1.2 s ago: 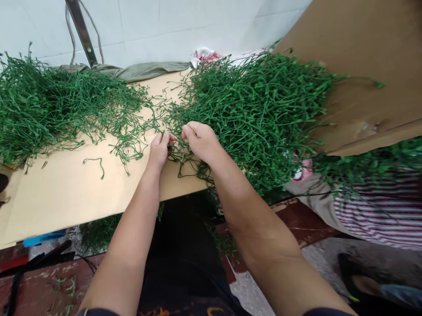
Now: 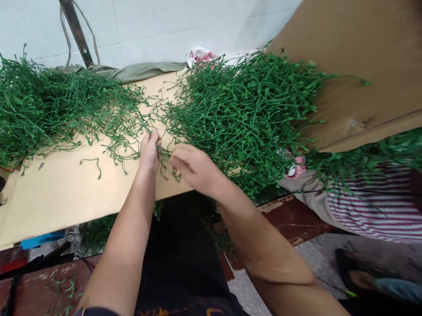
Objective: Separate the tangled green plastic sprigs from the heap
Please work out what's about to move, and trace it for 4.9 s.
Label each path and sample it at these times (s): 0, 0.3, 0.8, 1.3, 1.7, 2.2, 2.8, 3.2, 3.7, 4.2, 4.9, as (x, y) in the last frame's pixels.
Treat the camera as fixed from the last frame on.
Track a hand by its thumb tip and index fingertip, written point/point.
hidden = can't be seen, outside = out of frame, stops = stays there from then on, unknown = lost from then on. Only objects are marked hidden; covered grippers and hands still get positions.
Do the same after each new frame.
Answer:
small bunch of green plastic sprigs: (166, 147) (165, 148) (174, 139) (174, 134) (172, 136) (174, 139) (174, 144) (177, 142) (168, 141) (160, 148) (165, 152)
right hand: (171, 160)/(176, 172) (187, 148)/(193, 159) (168, 135)/(172, 128) (170, 119)/(174, 127) (175, 120)/(173, 129) (174, 125)/(182, 131) (179, 135)/(184, 143) (186, 134)/(185, 140) (180, 130)/(175, 132) (164, 150)/(158, 156) (193, 129)/(185, 133)

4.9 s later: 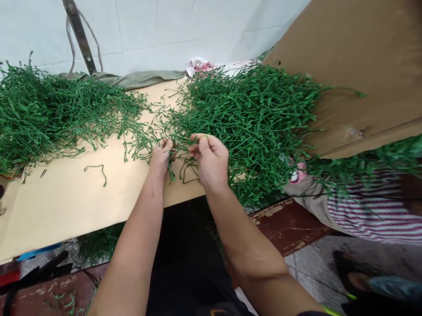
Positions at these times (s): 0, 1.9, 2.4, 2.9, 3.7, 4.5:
small bunch of green plastic sprigs: (171, 158) (176, 160) (173, 157) (177, 161) (181, 162) (177, 159)
left hand: (174, 139)/(170, 145) (174, 139)/(174, 148) (171, 141)/(172, 148) (180, 143)/(178, 152) (182, 144)/(180, 154) (182, 140)/(182, 151)
right hand: (202, 136)/(193, 140) (194, 154)/(189, 167) (255, 181)/(242, 181) (192, 164)/(191, 161) (193, 143)/(189, 152) (241, 189)/(231, 187)

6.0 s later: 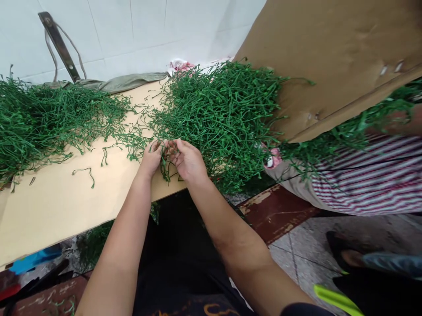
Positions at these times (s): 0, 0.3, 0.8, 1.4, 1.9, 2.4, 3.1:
right hand: (174, 137)/(176, 141) (170, 139)/(174, 142) (173, 139)/(179, 147) (167, 149)/(171, 153) (174, 143)/(179, 141) (177, 143)/(177, 145) (222, 182)/(227, 187)

